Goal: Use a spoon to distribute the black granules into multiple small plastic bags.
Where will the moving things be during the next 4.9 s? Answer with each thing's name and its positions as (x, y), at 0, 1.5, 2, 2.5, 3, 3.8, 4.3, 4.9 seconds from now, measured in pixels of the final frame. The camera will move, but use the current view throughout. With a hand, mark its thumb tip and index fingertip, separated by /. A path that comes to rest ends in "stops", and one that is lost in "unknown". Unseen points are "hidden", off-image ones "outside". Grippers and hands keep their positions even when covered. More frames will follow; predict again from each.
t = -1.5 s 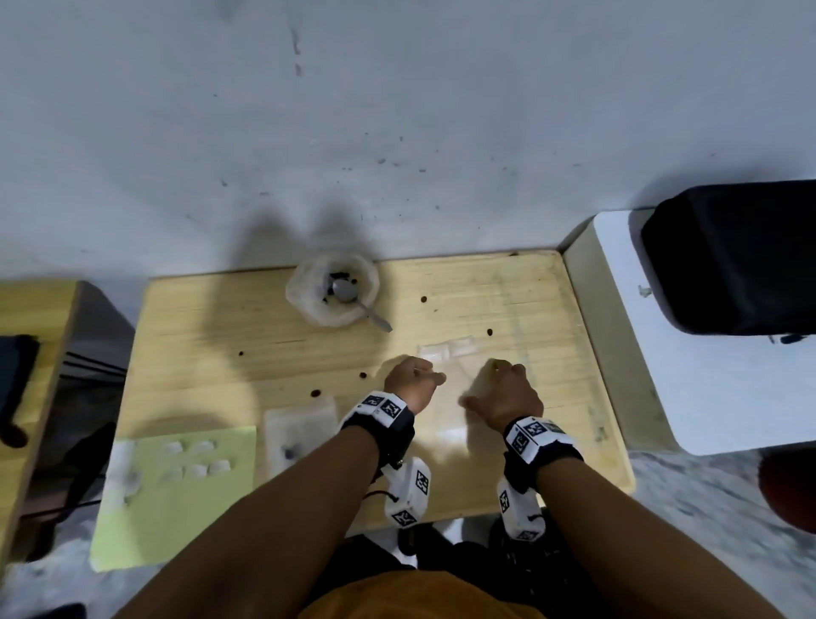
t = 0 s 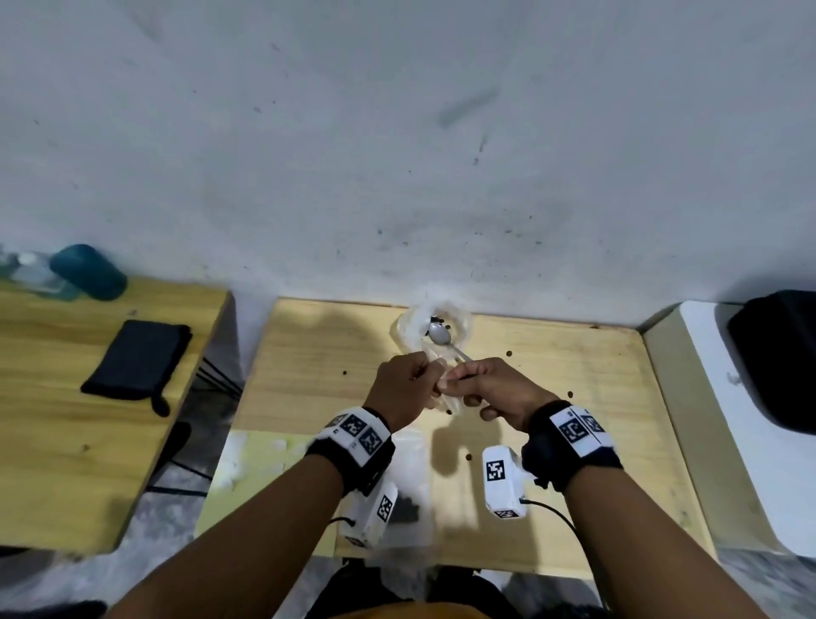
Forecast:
metal spoon: (449, 342) (449, 342) (449, 342) (449, 342) (449, 342) (475, 315) (470, 332) (464, 352)
small clear zip bag: (445, 387) (450, 382) (438, 373) (409, 370) (395, 371) (410, 350) (409, 358) (408, 367)
left hand: (442, 360)/(430, 387) (453, 423)/(450, 337) (442, 406)/(442, 337) (408, 396)/(412, 345) (421, 362)/(407, 334) (427, 337)/(419, 330) (433, 343)/(422, 334) (428, 366)/(416, 337)
right hand: (438, 387)/(450, 384) (441, 391)/(467, 387) (457, 364)/(441, 361) (445, 370)/(427, 369) (470, 360)/(490, 353) (486, 321)/(493, 327) (487, 338)/(495, 346) (471, 355)/(479, 360)

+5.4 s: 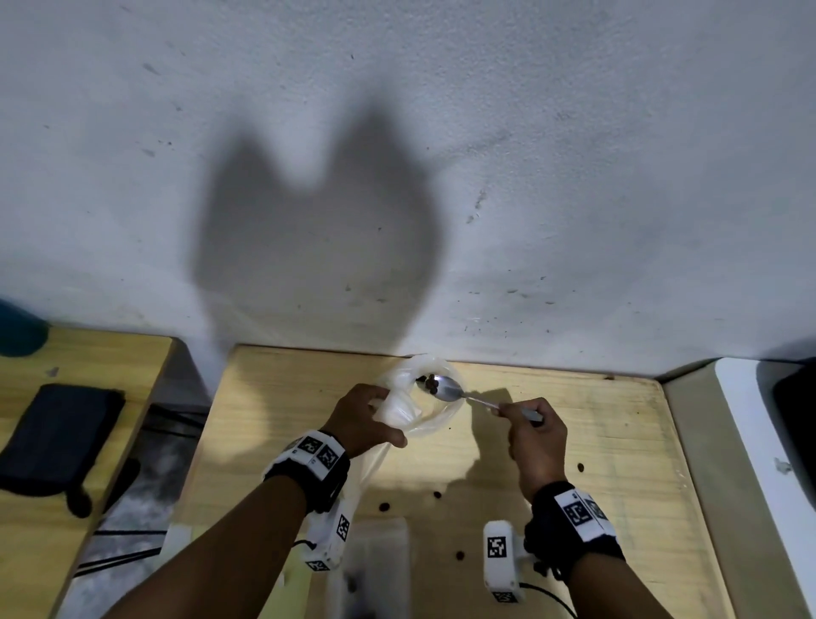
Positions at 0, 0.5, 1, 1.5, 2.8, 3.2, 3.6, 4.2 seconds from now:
small clear zip bag: (384, 437) (383, 440) (389, 444) (389, 438) (387, 430) (390, 436) (413, 447) (393, 425)
left hand: (405, 442)/(384, 393) (415, 434)/(392, 391) (420, 436)/(409, 408) (412, 430)/(407, 409) (409, 434)/(392, 385) (415, 440)/(398, 387) (440, 454)/(420, 426) (415, 415)/(413, 398)
right hand: (503, 407)/(511, 417) (500, 395)/(515, 410) (480, 402)/(490, 416) (478, 410)/(484, 421) (507, 406)/(515, 415) (490, 404)/(508, 416) (485, 399)/(496, 407) (492, 412)/(505, 420)

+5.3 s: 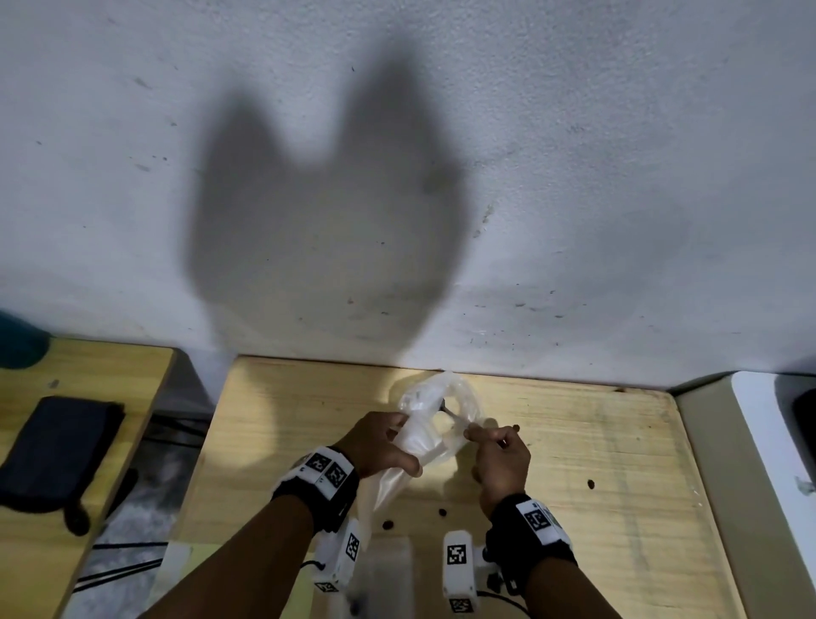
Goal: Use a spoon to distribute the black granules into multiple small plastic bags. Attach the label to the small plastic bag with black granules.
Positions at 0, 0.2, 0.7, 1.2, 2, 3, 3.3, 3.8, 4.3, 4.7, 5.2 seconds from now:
small clear zip bag: (402, 459) (392, 462) (392, 462) (394, 461) (407, 456) (380, 474) (394, 491) (404, 547) (439, 580) (425, 560) (270, 603)
left hand: (423, 474)/(422, 439) (415, 457)/(415, 430) (419, 459)/(420, 425) (426, 453)/(416, 408) (429, 465)/(425, 417) (413, 493)/(392, 398) (399, 445)/(385, 410) (391, 460)/(394, 467) (405, 472)/(426, 489) (384, 533)/(360, 479) (247, 607)/(255, 570)
right hand: (469, 431)/(488, 443) (482, 432)/(496, 443) (488, 429)/(497, 440) (491, 433)/(504, 442) (485, 410)/(507, 419) (451, 459)/(425, 428) (429, 448)/(451, 454) (429, 479)/(440, 482) (490, 494)/(516, 523) (459, 568)/(452, 525) outside/(292, 567)

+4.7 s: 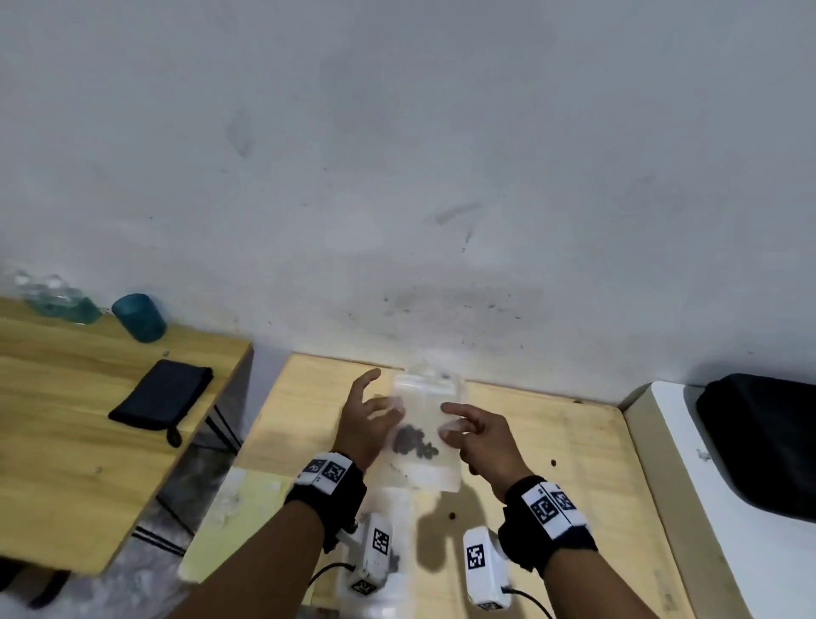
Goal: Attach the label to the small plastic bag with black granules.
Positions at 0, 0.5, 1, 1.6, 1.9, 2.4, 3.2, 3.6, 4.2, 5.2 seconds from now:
small clear zip bag: (425, 431) (317, 478) (237, 462) (225, 445) (224, 448) (276, 450) (308, 449) (357, 463) (540, 538) (547, 555)
small white label: hidden hidden hidden hidden (281, 462) (282, 429) (319, 422) (361, 432) (541, 515) (543, 525)
left hand: (401, 411)/(389, 379) (301, 477)/(309, 453) (225, 462)/(229, 441) (211, 448)/(218, 426) (216, 441)/(217, 427) (266, 442)/(275, 418) (306, 421)/(307, 407) (350, 439)/(352, 423) (527, 545)/(517, 520) (352, 520)/(350, 512)
right hand: (445, 436)/(443, 412) (339, 491)/(333, 457) (295, 486)/(288, 471) (273, 484)/(274, 478) (281, 462)/(277, 469) (287, 420)/(291, 429) (319, 427)/(348, 414) (379, 487)/(381, 475) (556, 567)/(567, 548) (382, 544)/(411, 524)

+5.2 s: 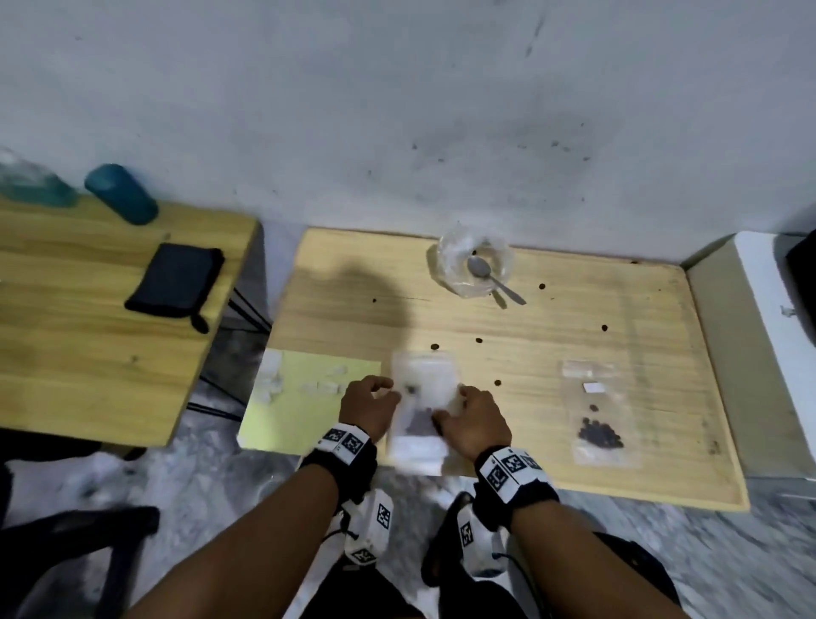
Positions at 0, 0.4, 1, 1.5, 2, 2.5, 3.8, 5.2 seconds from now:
small clear zip bag: (423, 408) (422, 405) (313, 348) (292, 343) (311, 339) (350, 309) (428, 320) (598, 413)
small clear zip bag: hidden hidden (412, 397) (412, 397) (412, 397) (412, 397) (412, 397) (432, 410)
small white label: hidden hidden hidden hidden (345, 322) (360, 282) (433, 292) (598, 387)
left hand: (397, 392)/(394, 384) (400, 398)/(397, 386) (307, 344)/(306, 337) (285, 338)/(284, 330) (306, 328)/(305, 312) (341, 302)/(347, 266) (393, 318)/(407, 304) (408, 379)/(410, 370)
right hand: (431, 411)/(457, 392) (438, 402)/(457, 389) (370, 364)/(361, 354) (351, 382)/(354, 390) (344, 324)/(358, 336) (360, 273)/(371, 283) (449, 340)/(449, 317) (449, 415)/(470, 381)

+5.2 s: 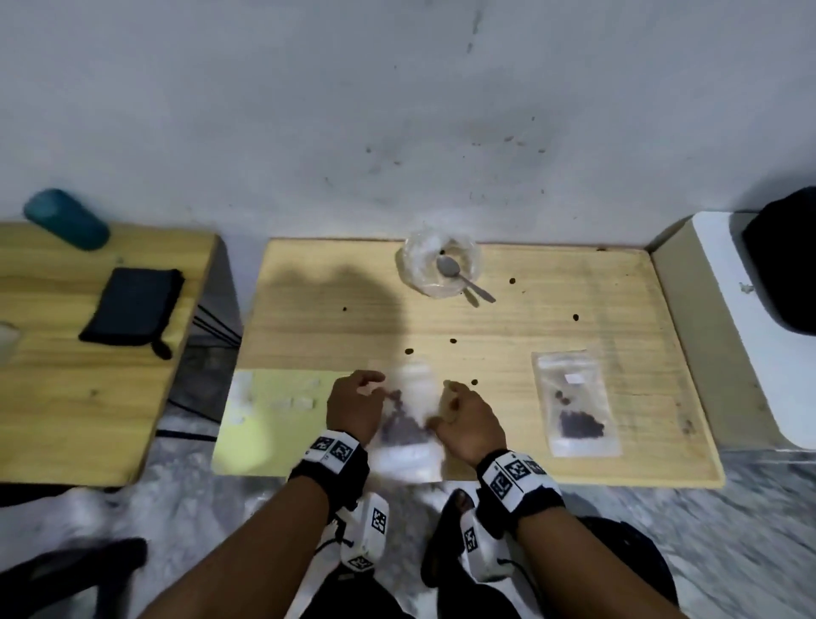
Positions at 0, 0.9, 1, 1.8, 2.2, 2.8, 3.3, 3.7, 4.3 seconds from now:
small clear zip bag: (408, 419) (373, 388) (358, 386) (243, 371) (248, 368) (312, 356) (329, 354) stops
small white label: hidden hidden hidden (299, 389) (298, 366) (319, 327) (329, 327) (334, 326) (326, 330)
left hand: (383, 388)/(385, 379) (351, 398)/(350, 388) (334, 394)/(329, 387) (230, 376)/(232, 363) (241, 364)/(237, 355) (305, 356)/(311, 322) (321, 327)/(315, 324) (326, 324)/(322, 320) (326, 344)/(316, 321)
right hand: (428, 421)/(447, 384) (408, 396)/(398, 389) (387, 392)/(384, 386) (302, 402)/(303, 395) (299, 381)/(306, 373) (316, 334)/(329, 325) (339, 322)/(365, 324) (342, 325)/(365, 323) (346, 373)/(351, 362)

